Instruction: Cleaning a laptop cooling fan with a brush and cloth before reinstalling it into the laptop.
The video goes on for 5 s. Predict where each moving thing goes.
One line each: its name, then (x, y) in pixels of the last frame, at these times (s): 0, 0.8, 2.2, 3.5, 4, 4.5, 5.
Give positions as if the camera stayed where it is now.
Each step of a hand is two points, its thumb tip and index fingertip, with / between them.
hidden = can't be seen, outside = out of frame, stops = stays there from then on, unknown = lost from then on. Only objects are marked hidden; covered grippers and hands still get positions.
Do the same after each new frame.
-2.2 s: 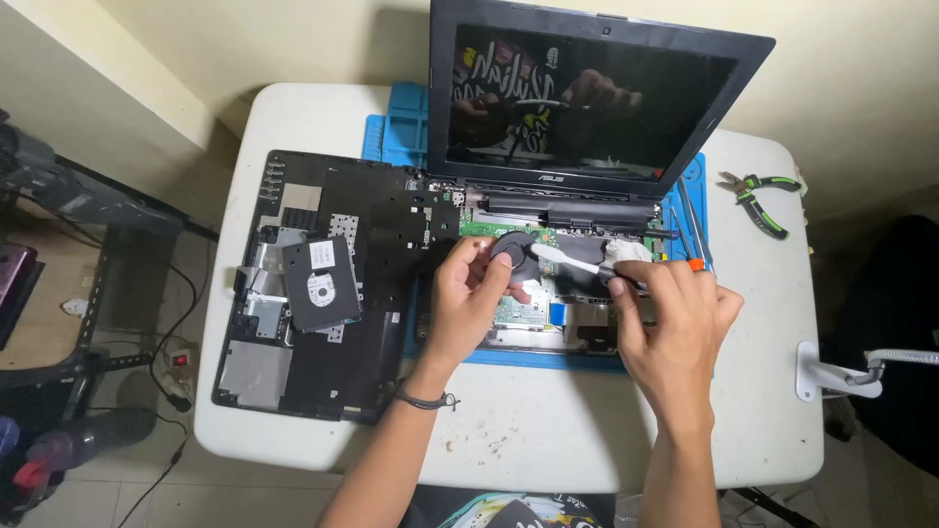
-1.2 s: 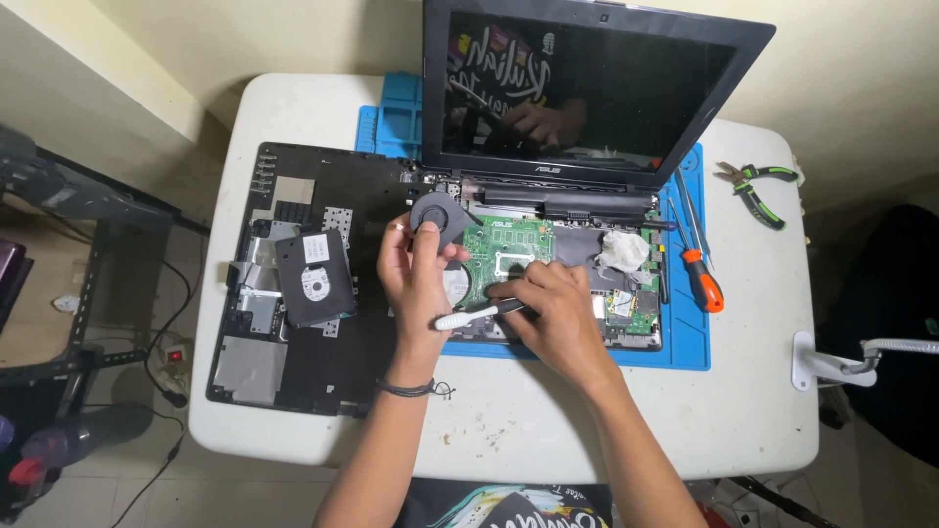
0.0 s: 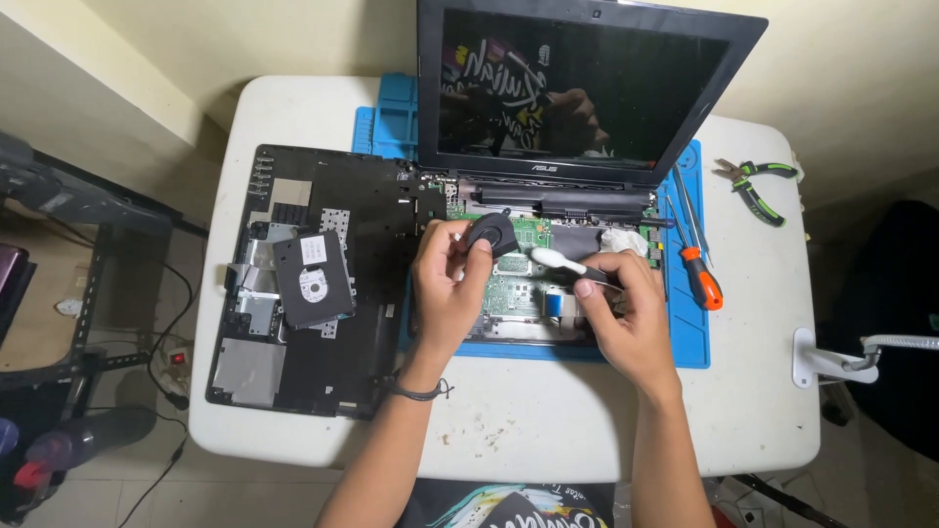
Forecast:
black laptop cooling fan: (490, 236) (513, 247) (505, 245) (541, 279) (548, 285) stops
white and black toothbrush: (597, 276) (585, 264) (575, 261) (618, 243) stops
left hand: (482, 242)/(481, 235) (514, 262)/(516, 249) (507, 254)/(510, 245) (540, 276)/(540, 249) (546, 284)/(538, 260) (549, 287)/(547, 277) (540, 287)/(545, 282)
right hand: (579, 282)/(582, 273) (588, 268)/(594, 261) (580, 265)/(591, 268) (570, 275)/(548, 255) (575, 272)/(544, 262) stops

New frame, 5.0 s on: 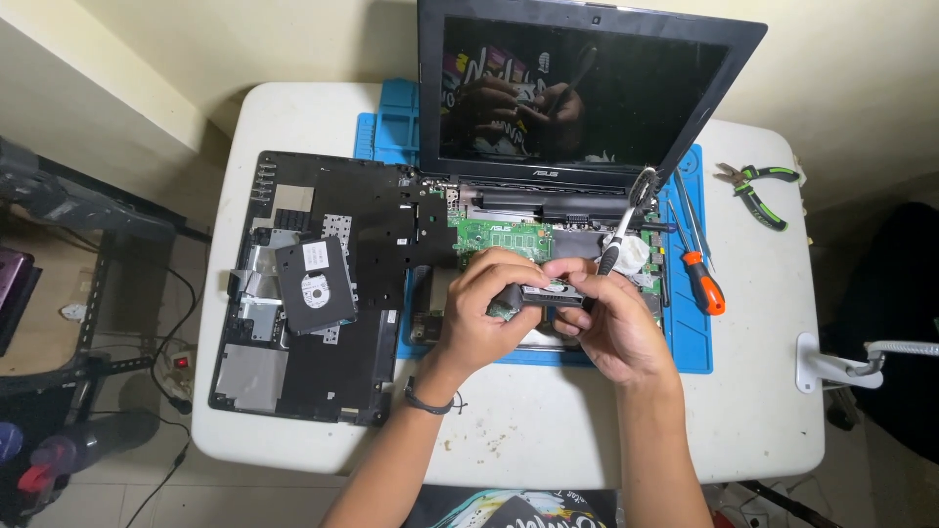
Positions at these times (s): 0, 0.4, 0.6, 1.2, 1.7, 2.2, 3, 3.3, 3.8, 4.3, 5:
black laptop cooling fan: (546, 295) (547, 295) (548, 293) (544, 295) (535, 284) (518, 267) (517, 269) (514, 267) (517, 271) (526, 272) (558, 278)
white and black toothbrush: (612, 249) (613, 249) (610, 249) (609, 251) (634, 276) (620, 288) (605, 280) (627, 284) (603, 283) (626, 264) (628, 262)
left hand: (540, 292)/(545, 287) (546, 293)/(550, 291) (542, 293)/(548, 291) (538, 293)/(546, 288) (526, 284)/(536, 281) (507, 272)/(523, 260) (511, 275)/(523, 262) (509, 271)/(518, 261) (504, 276)/(522, 263) (511, 267)/(528, 269) (496, 315)/(531, 232)
right hand: (574, 277)/(545, 267) (574, 275)/(546, 269) (571, 277)/(544, 270) (568, 277)/(543, 271) (651, 280)/(625, 277) (640, 292)/(633, 302) (624, 282)/(619, 283) (648, 284)/(639, 286) (624, 283)/(620, 288) (627, 274)/(612, 266) (573, 276)/(575, 246)

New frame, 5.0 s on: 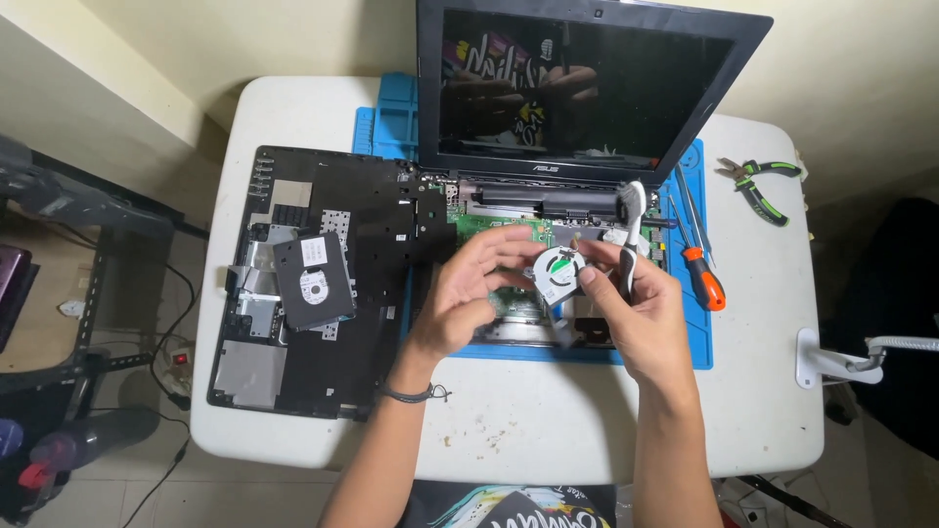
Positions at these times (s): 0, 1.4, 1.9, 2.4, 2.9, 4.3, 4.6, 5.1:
black laptop cooling fan: (558, 274) (507, 248) (511, 248) (506, 245) (502, 242) (511, 248) stops
white and black toothbrush: (628, 258) (592, 270) (587, 268) (583, 270) (586, 275) (589, 281) (591, 280) (601, 271)
left hand: (495, 311)/(531, 228) (506, 255)/(489, 238) (512, 255)/(492, 231) (506, 254)/(492, 228) (499, 253)/(491, 226) (499, 252)/(500, 244) (499, 252)/(499, 250) (497, 256)/(504, 232)
right hand: (573, 272)/(575, 243) (601, 278)/(604, 276) (601, 275)/(600, 272) (601, 278)/(597, 274) (604, 285)/(601, 285) (613, 284)/(604, 284) (618, 280)/(611, 283) (627, 275)/(615, 272)

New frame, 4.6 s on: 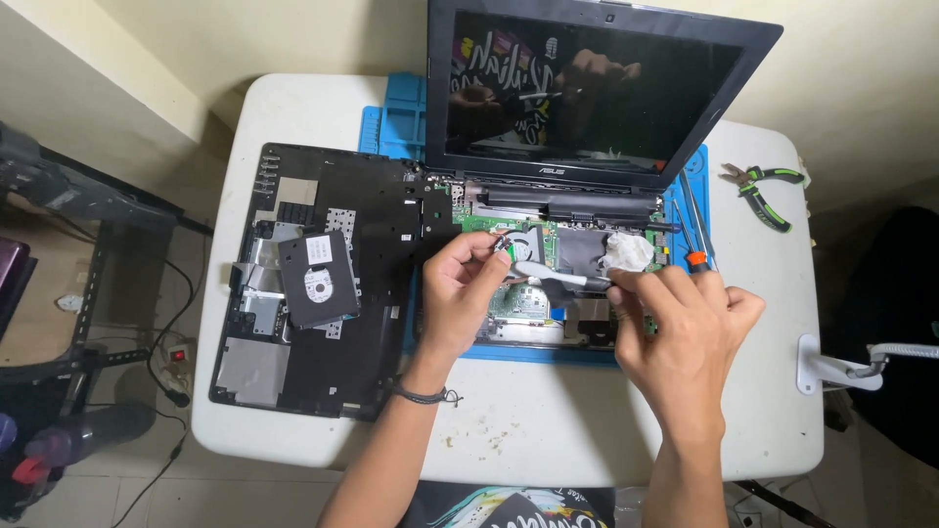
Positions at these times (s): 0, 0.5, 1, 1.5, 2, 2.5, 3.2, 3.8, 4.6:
black laptop cooling fan: (516, 251) (519, 249) (527, 255) (519, 257) (528, 256) (529, 247) (543, 250) (513, 234) (525, 247)
white and black toothbrush: (597, 283) (607, 274) (593, 284) (615, 268) (594, 277) (622, 262) (583, 274) (598, 267) (657, 313)
left hand: (505, 254)/(505, 252) (503, 258)/(510, 234) (502, 262)/(496, 264) (498, 260)/(500, 253) (505, 264)/(511, 240) (517, 259)/(526, 242) (531, 270)/(534, 263) (497, 245)/(509, 252) (510, 252)/(519, 237)
right hand: (624, 284)/(617, 286) (633, 278)/(622, 276) (611, 288)/(603, 287) (635, 277)/(630, 276) (609, 280)/(607, 274) (638, 269)/(624, 261) (556, 270)/(572, 226) (616, 285)/(615, 283) (628, 272)/(646, 261)

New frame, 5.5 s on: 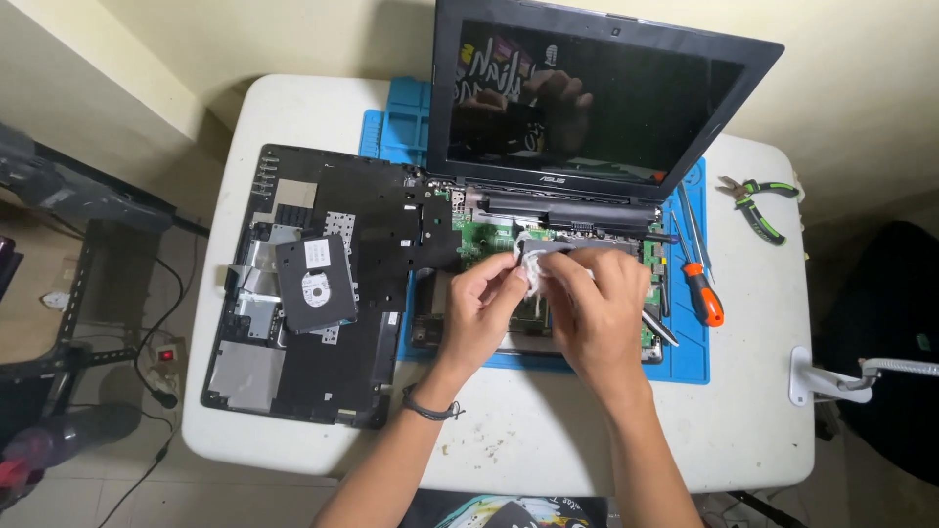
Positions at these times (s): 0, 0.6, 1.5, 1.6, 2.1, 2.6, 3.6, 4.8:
black laptop cooling fan: (538, 257) (536, 261) (533, 259) (524, 254) (533, 257) (529, 265) stops
crumpled white cloth: (534, 268) (561, 260) (571, 268) (606, 257) (575, 253) (564, 252) (583, 253) hidden
left hand: (526, 273)/(534, 276) (525, 279)/(538, 279) (517, 263)/(529, 254) (511, 258)/(522, 249) (517, 268)/(529, 258) (520, 273)/(517, 224) (519, 265)/(531, 247) (520, 266)/(525, 248)
right hand: (550, 270)/(542, 259) (577, 269)/(527, 256) (563, 264)/(552, 253) (608, 251)/(601, 243) (565, 264)/(557, 254) (553, 275)/(542, 265) (585, 256)/(575, 246) (558, 270)/(544, 260)

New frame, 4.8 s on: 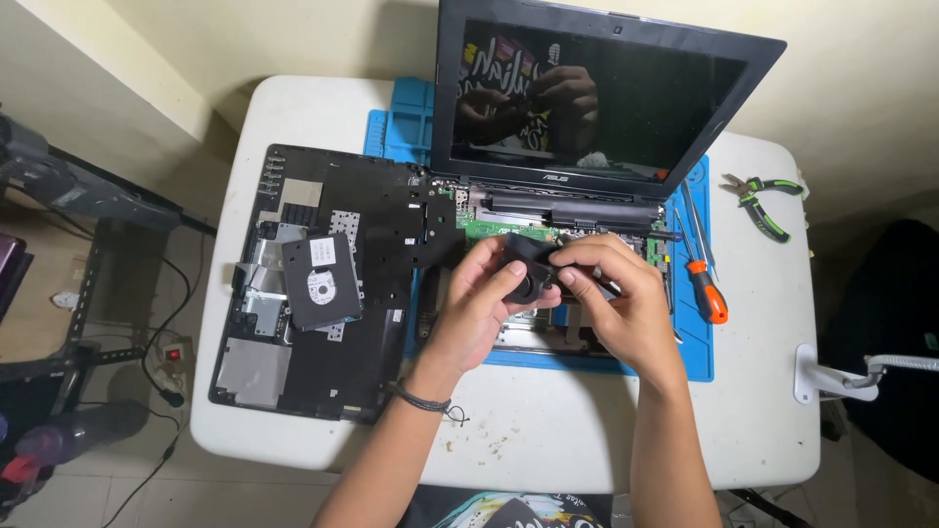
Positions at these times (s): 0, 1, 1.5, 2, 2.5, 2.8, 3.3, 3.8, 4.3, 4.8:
black laptop cooling fan: (530, 268) (526, 267) (524, 264) (524, 264) (525, 263) (523, 264) (521, 268) (516, 264) (511, 259) (525, 262)
left hand: (523, 262)/(528, 244) (534, 265)/(530, 244) (538, 267)/(526, 239) (537, 271)/(527, 242) (538, 266)/(528, 236) (532, 268)/(520, 237) (522, 266)/(512, 244) (519, 261)/(509, 247) (514, 256)/(506, 241) (528, 276)/(526, 241)
right hand: (560, 266)/(546, 256) (555, 267)/(549, 249) (553, 268)/(555, 248) (555, 272)/(555, 270) (562, 272)/(560, 274) (557, 276)/(557, 275) (557, 276)/(556, 277) (549, 275)/(545, 273) (535, 281)/(549, 252) (536, 268)/(538, 252)

